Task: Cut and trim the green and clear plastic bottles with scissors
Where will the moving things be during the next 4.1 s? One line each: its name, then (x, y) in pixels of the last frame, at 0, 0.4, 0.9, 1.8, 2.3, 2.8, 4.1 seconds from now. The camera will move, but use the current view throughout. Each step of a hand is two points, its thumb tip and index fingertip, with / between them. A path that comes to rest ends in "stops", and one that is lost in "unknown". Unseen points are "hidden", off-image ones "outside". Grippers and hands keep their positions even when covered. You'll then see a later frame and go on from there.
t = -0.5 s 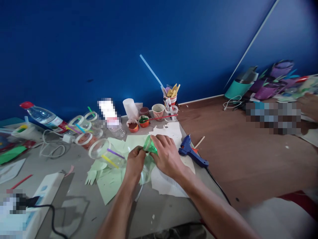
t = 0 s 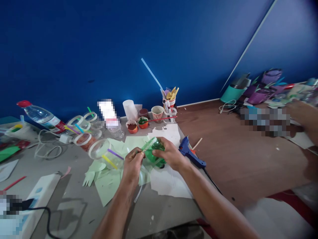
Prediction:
green cut plastic bottle: (155, 151) (157, 156) (157, 157) (161, 141) (161, 141) (158, 145) (154, 148)
thin white tape backing strip: (145, 149) (143, 153) (142, 157) (148, 143) (143, 145) (145, 148) (152, 149)
left hand: (143, 154)/(142, 159) (142, 159)/(139, 161) (137, 163)/(137, 168) (144, 146)/(146, 143) (141, 145)/(138, 140) (146, 147)/(146, 147) (149, 151)/(146, 159)
right hand: (150, 151)/(151, 141) (158, 151)/(152, 147) (162, 151)/(152, 146) (160, 143)/(159, 130) (160, 144)/(167, 123) (157, 150)/(160, 128) (149, 161)/(154, 132)

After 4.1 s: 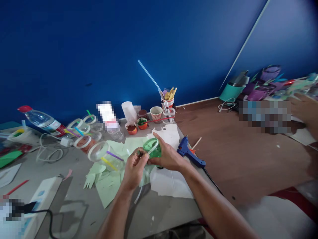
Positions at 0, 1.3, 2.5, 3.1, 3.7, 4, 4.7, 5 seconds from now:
green cut plastic bottle: (153, 149) (180, 147) (164, 144) (160, 144) (161, 141) stops
thin white tape backing strip: (151, 150) (154, 155) (147, 154) (147, 147) (141, 154) (148, 181) (160, 238) (155, 221)
left hand: (148, 153)/(145, 160) (152, 158)/(157, 159) (146, 156)/(146, 151) (148, 156)/(149, 152) (141, 151)/(142, 148) (151, 172)/(155, 167) (161, 238)/outside (154, 207)/(169, 205)
right hand: (148, 162)/(153, 133) (192, 141)/(157, 131) (172, 137)/(161, 139) (164, 137)/(158, 133) (167, 135)/(162, 131) stops

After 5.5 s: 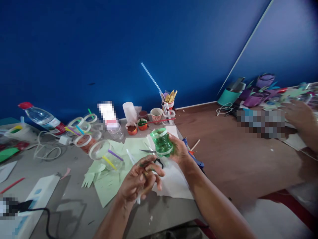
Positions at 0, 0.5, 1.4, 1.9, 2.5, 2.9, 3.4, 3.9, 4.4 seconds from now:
thin white tape backing strip: (139, 197) (155, 169) (173, 229) (177, 218) (180, 227) (182, 232) hidden hidden hidden
left hand: (144, 178)/(155, 159) (155, 175)/(157, 159) (177, 219)/(171, 229) (186, 225)/(190, 224) (189, 229)/(191, 237) (186, 230)/(202, 229) outside/(197, 222) outside (183, 220)/(169, 203)

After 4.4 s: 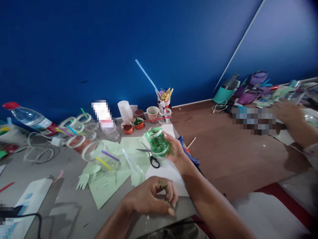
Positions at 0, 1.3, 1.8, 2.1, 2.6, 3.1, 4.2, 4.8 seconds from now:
thin white tape backing strip: hidden (151, 165) (171, 203) (186, 233) (164, 187) (148, 154) hidden hidden
left hand: (179, 220)/(165, 203) (154, 165)/(154, 159) (176, 227)/outside (183, 238)/outside (174, 206)/(177, 205) (142, 155)/(144, 152) (135, 164)/(152, 160) outside/(199, 192)

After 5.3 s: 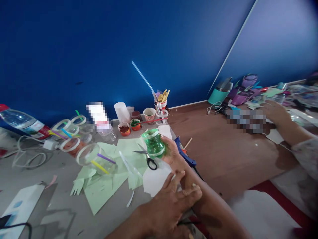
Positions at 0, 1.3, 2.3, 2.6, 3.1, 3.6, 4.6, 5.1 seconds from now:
green cut plastic bottle: hidden (142, 152) (143, 151) (141, 154) (142, 153) (137, 154) (131, 151) (130, 150)
left hand: outside/(201, 189) (138, 156)/(128, 146) (136, 151)/(139, 145) (144, 153)/(141, 143) (142, 153)/(142, 146) (144, 154)/(134, 146) (136, 150)/(131, 146) (134, 149)/(129, 145)

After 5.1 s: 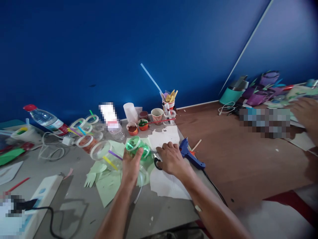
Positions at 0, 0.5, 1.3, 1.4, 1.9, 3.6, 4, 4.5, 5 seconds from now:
green cut plastic bottle: (138, 148) (142, 152) (144, 155) (142, 155) (143, 153) (135, 150) stops
black-handled scissors: (157, 159) (158, 158) (159, 155) (158, 157) (157, 152) (157, 155) (158, 155) (157, 154) (154, 155)
left hand: (142, 147)/(137, 143) (141, 146)/(142, 145) (135, 148)/(142, 144) (133, 148)/(142, 142) (135, 147)/(142, 144) (132, 146)/(134, 146) (138, 147)/(135, 148) stops
right hand: (159, 162)/(159, 154) (161, 157)/(160, 154) (157, 155)/(155, 153) (155, 157)/(154, 155) (153, 152)/(153, 146) (162, 156)/(153, 158) (162, 155)/(154, 160) (160, 154)/(155, 158) (156, 155)/(152, 158)

